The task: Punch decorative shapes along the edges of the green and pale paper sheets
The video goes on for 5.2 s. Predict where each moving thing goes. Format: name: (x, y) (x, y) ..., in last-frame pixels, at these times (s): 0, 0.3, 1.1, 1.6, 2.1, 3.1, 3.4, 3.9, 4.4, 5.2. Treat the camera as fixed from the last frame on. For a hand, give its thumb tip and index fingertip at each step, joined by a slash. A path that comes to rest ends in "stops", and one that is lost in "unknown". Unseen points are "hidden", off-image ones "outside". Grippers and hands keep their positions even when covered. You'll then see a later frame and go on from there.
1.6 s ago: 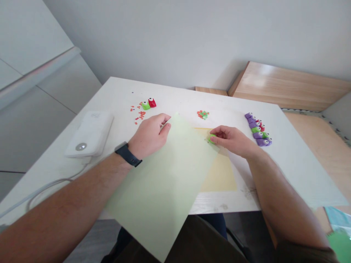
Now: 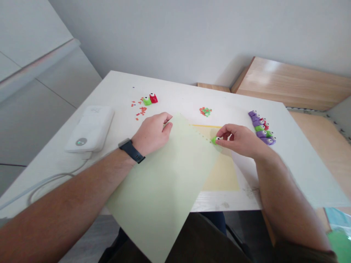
right hand: (217, 141)/(219, 139) (217, 142)/(220, 140) (218, 141)/(219, 139) (219, 141)/(219, 140) (218, 141)/(219, 140) (218, 140)/(219, 139) (218, 140)/(219, 138) (218, 142)/(218, 141) (217, 142)/(218, 142) (212, 131)/(216, 130)

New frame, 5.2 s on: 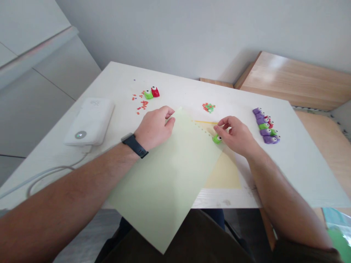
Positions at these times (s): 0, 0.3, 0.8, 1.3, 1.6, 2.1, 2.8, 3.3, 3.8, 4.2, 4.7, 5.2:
green frog-shaped paper punch: (217, 139) (217, 139) (217, 139) (217, 139) (217, 139) (217, 140) (217, 139) (216, 139) (219, 137) (221, 130) (225, 127) (228, 119)
left hand: (174, 119)/(174, 116) (174, 119)/(174, 116) (174, 119)/(175, 116) (174, 118)/(174, 115) (174, 118)/(174, 115) (174, 119)/(174, 115) (174, 119)/(175, 115) (175, 119)/(175, 117) (175, 120)/(175, 117) (174, 119)/(175, 117) (175, 122)/(175, 119) (176, 125)/(177, 123)
right hand: (215, 127)/(219, 127) (214, 125)/(218, 127) (214, 125)/(219, 128) (219, 137)/(229, 139) (218, 137)/(227, 141) (218, 138)/(227, 142) (219, 137)/(230, 141) (219, 137)/(229, 143) (221, 140)/(217, 136) (222, 133)/(221, 128) (223, 127)/(225, 128) (230, 116)/(227, 120)

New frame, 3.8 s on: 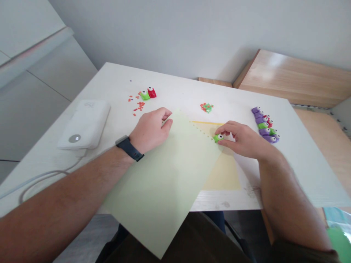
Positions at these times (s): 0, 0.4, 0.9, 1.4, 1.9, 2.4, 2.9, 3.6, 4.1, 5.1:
pale green paper sheet: (164, 177) (164, 177) (164, 181) (165, 183) (166, 184) (166, 186) (166, 185) (167, 185) (165, 180) (159, 170)
green frog-shaped paper punch: (217, 138) (220, 130) (224, 128) (227, 119) (223, 117) (217, 118) (214, 118) (225, 116) (228, 113) (226, 121)
left hand: (172, 121)/(172, 118) (172, 120)/(172, 117) (173, 123)/(173, 120) (174, 126)/(175, 124) (175, 128)/(176, 126) (175, 128)/(176, 127) (176, 129)/(177, 127) (176, 129)/(177, 128) (175, 125)/(176, 125) (166, 113)/(165, 112)
right hand: (219, 141)/(216, 137) (221, 133)/(219, 129) (222, 128)/(223, 128) (228, 116)/(226, 120) (226, 112)/(223, 116) (220, 115)/(217, 116) (217, 114)/(213, 118) (226, 108)/(226, 114) (227, 112)/(229, 110) (223, 122)/(222, 117)

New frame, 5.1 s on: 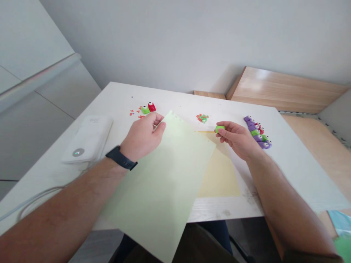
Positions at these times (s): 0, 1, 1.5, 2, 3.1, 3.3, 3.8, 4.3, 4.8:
pale green paper sheet: (160, 180) (164, 177) (163, 183) (166, 186) (171, 193) (171, 194) (167, 189) (163, 182) (163, 180)
green frog-shaped paper punch: (219, 129) (235, 121) (267, 154) hidden (267, 152) stops
red frog-shaped paper punch: (152, 107) (152, 107) (152, 107) (152, 107) (156, 106) (167, 102) (215, 123) (222, 128) (221, 129)
left hand: (165, 124)/(164, 124) (166, 124)/(166, 124) (171, 126)/(169, 126) (173, 130)/(173, 131) (175, 136)/(177, 137) (175, 137)/(177, 137) (174, 135)/(175, 136) (168, 127)/(167, 128) (166, 125)/(164, 127)
right hand: (218, 130)/(217, 126) (231, 122)/(233, 118) (261, 155)/(264, 151) (258, 145)/(268, 140) (158, 109)/(158, 104) (166, 104)/(168, 100) (214, 124)/(215, 119) (221, 127)/(219, 123) (224, 126)/(218, 126)

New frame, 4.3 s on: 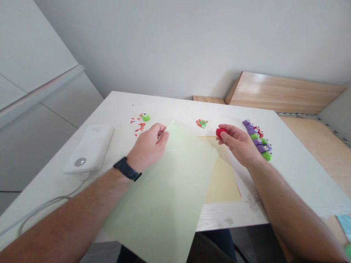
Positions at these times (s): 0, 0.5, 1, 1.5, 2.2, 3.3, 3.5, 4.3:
red frog-shaped paper punch: (220, 133) (219, 135) (218, 135) (221, 134) (220, 137) (217, 142) stops
right hand: (220, 133)/(218, 128) (223, 131)/(217, 131) (216, 139)/(217, 132) (218, 135)/(216, 130) (222, 132)/(215, 134) (218, 141)/(214, 139) (217, 142)/(214, 140) (217, 146)/(213, 145)

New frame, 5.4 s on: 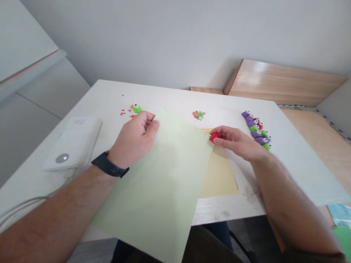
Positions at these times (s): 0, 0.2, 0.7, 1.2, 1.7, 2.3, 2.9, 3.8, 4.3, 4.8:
pale green paper sheet: (157, 182) (156, 181) (157, 181) (156, 180) (157, 180) (158, 181) (164, 178) stops
right hand: (214, 140)/(210, 138) (213, 141)/(210, 138) (212, 141)/(210, 138) (210, 143)/(209, 140) (211, 141)/(210, 139) (211, 141)/(210, 138) (214, 137)/(212, 133) (215, 133)/(211, 133) (215, 131)/(211, 133) (216, 129)/(210, 131)

